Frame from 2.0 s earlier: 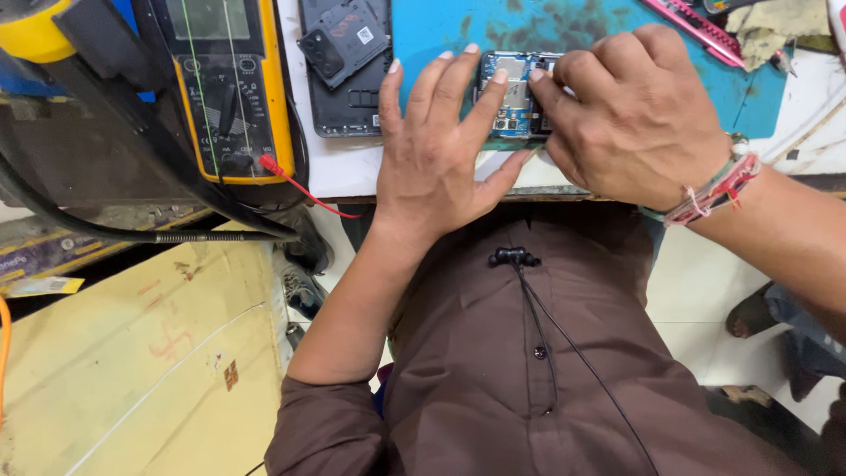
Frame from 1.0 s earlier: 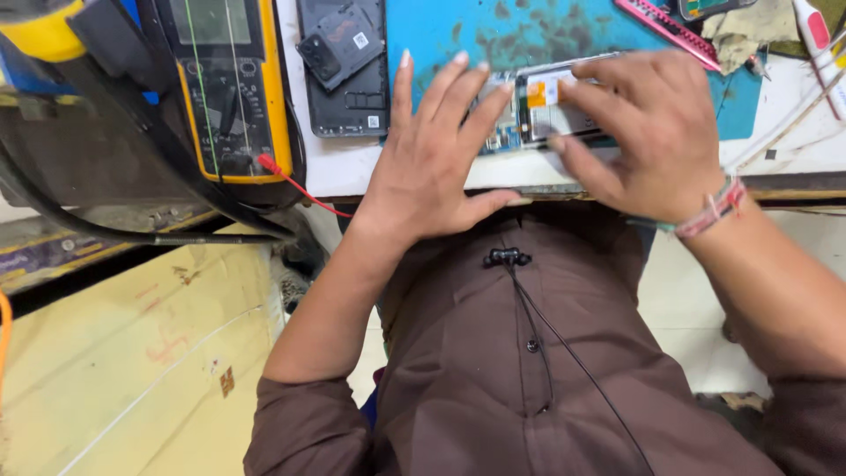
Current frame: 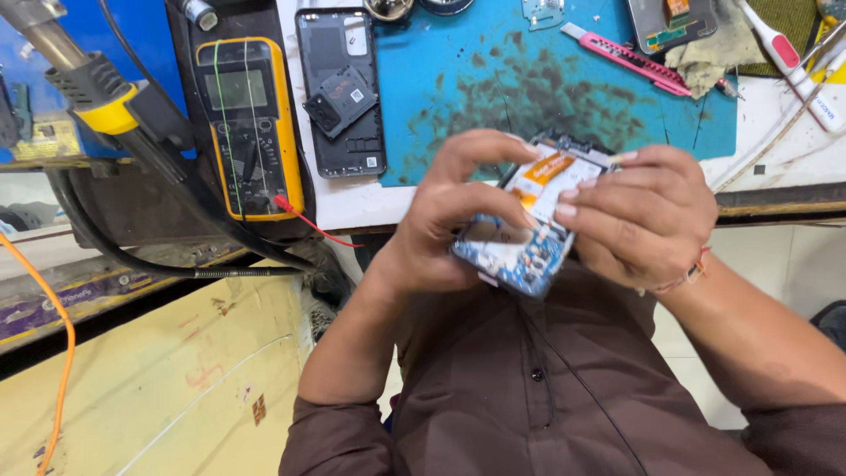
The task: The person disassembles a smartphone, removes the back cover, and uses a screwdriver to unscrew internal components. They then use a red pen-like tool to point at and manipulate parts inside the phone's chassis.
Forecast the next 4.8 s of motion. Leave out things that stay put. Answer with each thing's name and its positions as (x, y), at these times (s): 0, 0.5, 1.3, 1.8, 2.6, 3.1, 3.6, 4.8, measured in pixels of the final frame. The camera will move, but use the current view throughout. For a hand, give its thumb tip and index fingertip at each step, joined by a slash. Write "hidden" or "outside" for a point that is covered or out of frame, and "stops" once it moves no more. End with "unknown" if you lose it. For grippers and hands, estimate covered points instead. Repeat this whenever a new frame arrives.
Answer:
opened smartphone: (535, 214) (520, 278) (515, 261) (515, 261) (513, 256) stops
left hand: (527, 254)/(526, 219) (530, 296)/(535, 272) (514, 257)/(509, 237) (515, 256)/(510, 238) (517, 248)/(512, 234) (517, 246)/(513, 235) (518, 244)/(515, 233) (520, 241)/(520, 231)
right hand: (573, 211)/(560, 209) (547, 264)/(550, 247) (553, 259)/(541, 256) (552, 261)/(543, 257) (551, 256)/(542, 252) stops

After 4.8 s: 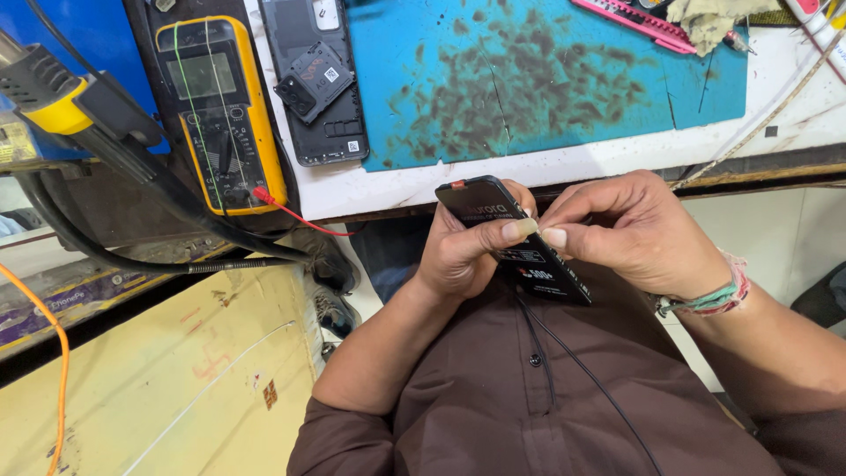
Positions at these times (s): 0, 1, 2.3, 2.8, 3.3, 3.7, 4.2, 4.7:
opened smartphone: (513, 239) (492, 196) (525, 98) (533, 98) (530, 102) (532, 99) (534, 94) (531, 89)
black square motherboard cover: (315, 81) (315, 81) (315, 81) (315, 81) (329, 78) (465, 112) (472, 101) (472, 93)
left hand: (519, 230)/(519, 219) (487, 167)/(477, 153) (493, 159)/(470, 95) (421, 124)/(400, 103) (350, 94)/(301, 38) (504, 126)/(431, 67) (477, 151)/(465, 36) (485, 144)/(468, 39)
right hand: (555, 237)/(546, 234) (556, 229)/(541, 186) (559, 153)/(571, 84) (589, 124)/(611, 91) (596, 112)/(613, 90) (603, 101)/(617, 82) (610, 94)/(622, 84) (613, 92)/(618, 82)

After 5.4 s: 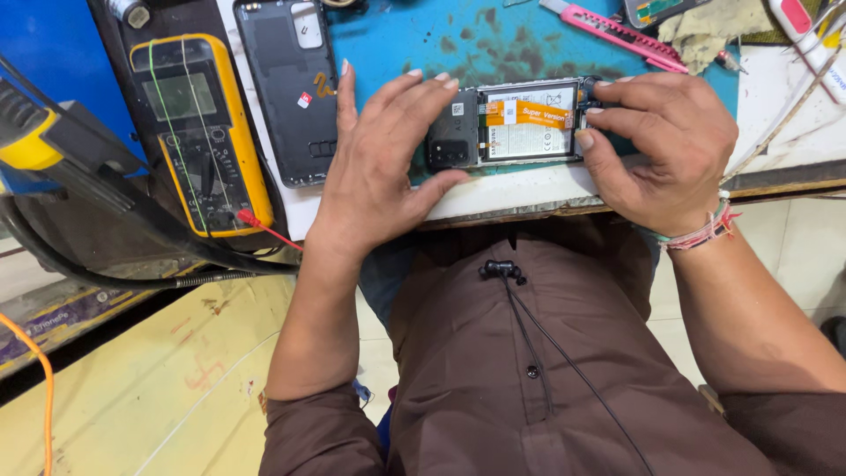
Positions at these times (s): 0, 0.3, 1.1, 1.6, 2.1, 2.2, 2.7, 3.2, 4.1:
black square motherboard cover: (452, 130) (454, 125) (448, 124) (450, 120) (448, 122) (448, 121) (456, 122) (458, 118) (461, 115)
left hand: (464, 179)/(451, 86) (487, 190)/(456, 134) (463, 192)/(446, 160) (469, 195)/(449, 153) (484, 197)/(460, 126) (487, 195)/(463, 125) (485, 195)/(463, 132) (484, 189)/(464, 127) (487, 171)/(459, 113)
right hand: (585, 127)/(599, 121) (591, 129)/(600, 119) (469, 162)/(454, 108) (471, 157)/(452, 109) (482, 188)/(487, 150) (478, 184)/(484, 141) (488, 172)/(488, 123) (485, 178)/(486, 130) (547, 118)/(548, 79)

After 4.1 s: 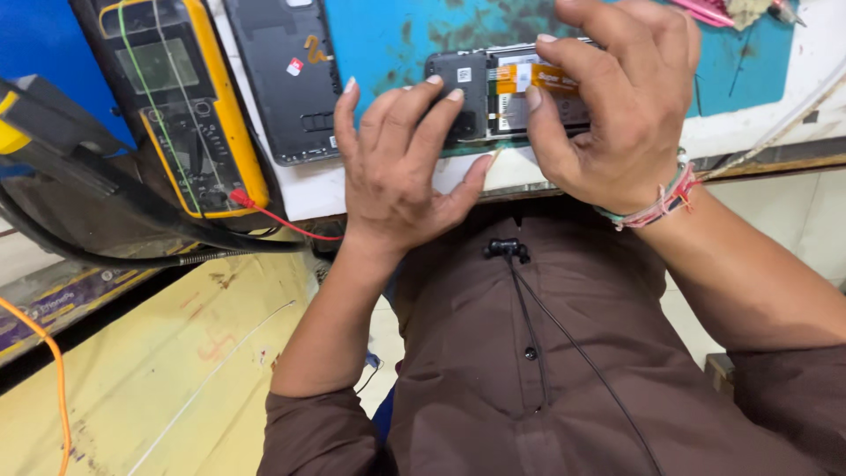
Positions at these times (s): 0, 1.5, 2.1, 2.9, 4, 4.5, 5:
opened smartphone: (518, 93) (508, 117) (515, 115) (506, 116) (503, 128) (514, 112) (511, 112)
black square motherboard cover: (456, 95) (449, 133) (455, 124) (451, 124) (439, 137) (443, 120) (428, 115)
left hand: (486, 156)/(454, 93) (477, 170)/(463, 76) (474, 169)/(465, 77) (488, 181)/(471, 83) (500, 183)/(457, 112) (492, 193)/(463, 131) (362, 145)/(327, 102)
right hand: (552, 98)/(555, 53) (528, 105)/(526, 73) (481, 111)/(521, 85) (476, 108)/(513, 79) (480, 126)/(453, 75) (493, 113)/(502, 20) (532, 125)/(567, 62)

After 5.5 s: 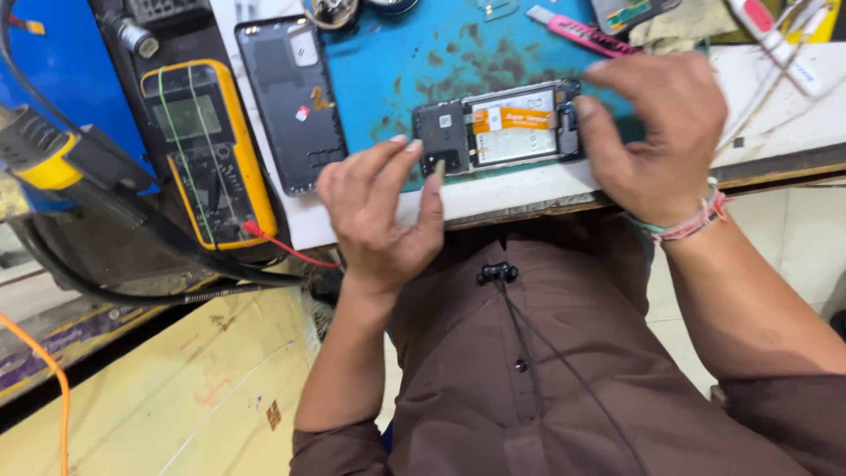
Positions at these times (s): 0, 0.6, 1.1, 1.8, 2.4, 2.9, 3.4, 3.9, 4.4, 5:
opened smartphone: (498, 130) (511, 120) (508, 122) (497, 119) (477, 116) stops
narrow black speaker cover: hidden hidden hidden hidden (583, 134) (581, 146) (564, 104) (558, 106) (558, 109) (546, 100)
spare phone display panel: (632, 11) outside hidden hidden hidden hidden hidden hidden hidden hidden
dirty beige rag: (687, 24) (687, 24) (687, 24) (671, 31) (682, 8) stops
left hand: (435, 177)/(414, 144) (528, 173)/(485, 88) (521, 168)/(485, 89) (513, 166)/(468, 88) (533, 128)/(532, 98) (553, 139)/(556, 116) (553, 160)/(539, 138) (549, 162)/(551, 138) (545, 166)/(557, 130) (550, 165)/(551, 139)
right hand: (589, 107)/(599, 86) (624, 27)/outside outside (622, 1)/outside (614, 131)/(593, 122) (594, 147)/(604, 126) (562, 92)/(560, 60) (559, 102)/(551, 64) (559, 98)/(554, 66) (577, 120)/(547, 68)

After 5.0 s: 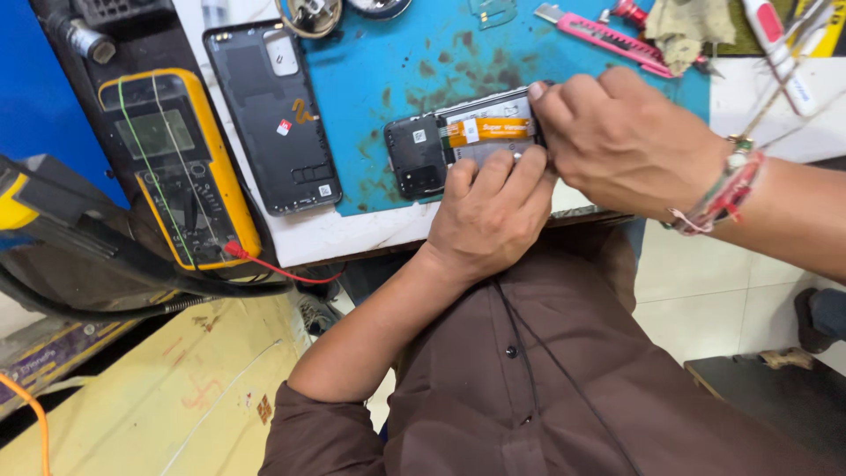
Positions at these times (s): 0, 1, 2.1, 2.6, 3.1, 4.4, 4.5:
opened smartphone: (472, 140) (469, 150) (478, 153) (477, 157) (451, 155) (474, 140) (475, 140)
red precision screwdriver: (661, 36) (661, 36) (720, 65) (517, 61) (284, 95) (649, 80) (649, 80)
left hand: (545, 186)/(547, 159) (550, 186)/(546, 137) (554, 186)/(554, 144) (556, 186)/(557, 151) (557, 188)/(556, 161) (552, 171)/(549, 130) (553, 172)/(550, 130)
right hand: (574, 139)/(544, 83) (565, 135)/(542, 104) (700, 61)/(695, 57) (507, 80)/(551, 11) (305, 77)/(271, 45) (644, 69)/(726, 16) (644, 69)/(727, 16)

